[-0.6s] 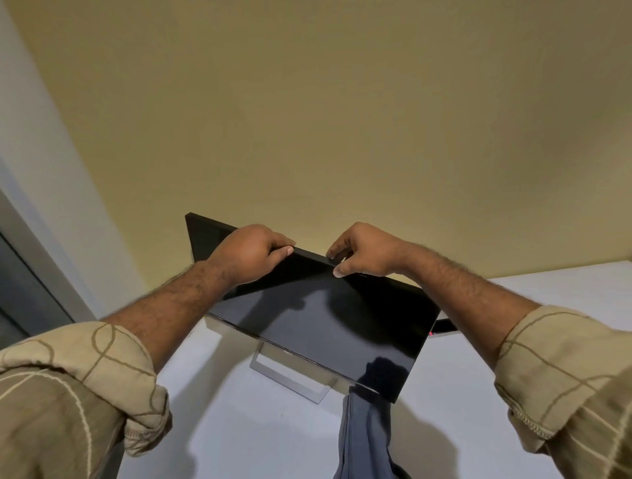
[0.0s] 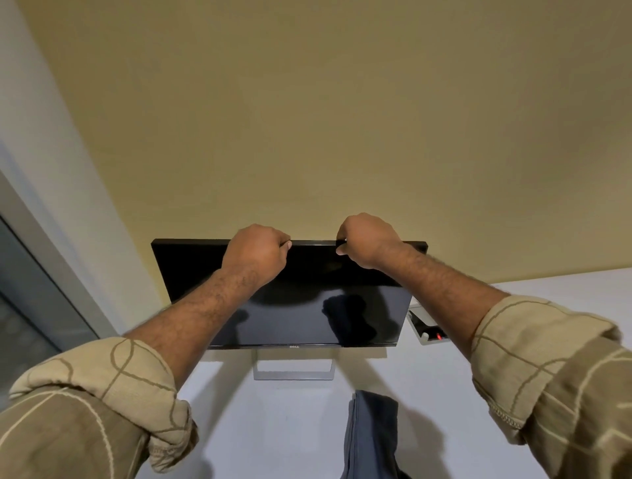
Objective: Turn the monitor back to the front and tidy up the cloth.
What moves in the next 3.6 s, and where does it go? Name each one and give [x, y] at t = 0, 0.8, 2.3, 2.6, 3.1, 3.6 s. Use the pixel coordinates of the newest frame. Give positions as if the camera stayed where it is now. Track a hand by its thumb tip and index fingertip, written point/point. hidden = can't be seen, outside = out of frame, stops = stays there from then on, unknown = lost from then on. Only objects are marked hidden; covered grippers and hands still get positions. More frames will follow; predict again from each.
black computer monitor: [293, 294] [289, 297] [278, 290] stops
blue-grey cloth: [371, 437] [371, 437] [371, 424] [375, 430] [413, 393] [447, 389]
left hand: [286, 239]/[282, 248] [288, 271]/[281, 236] [356, 396]/[355, 408] [379, 405]/[358, 407] [398, 424]/[377, 397] [437, 405]/[425, 374]
right hand: [339, 247]/[344, 245] [348, 255]/[350, 233] [375, 420]/[362, 402] [380, 421]/[377, 395] [420, 408]/[415, 388] [450, 411]/[452, 379]

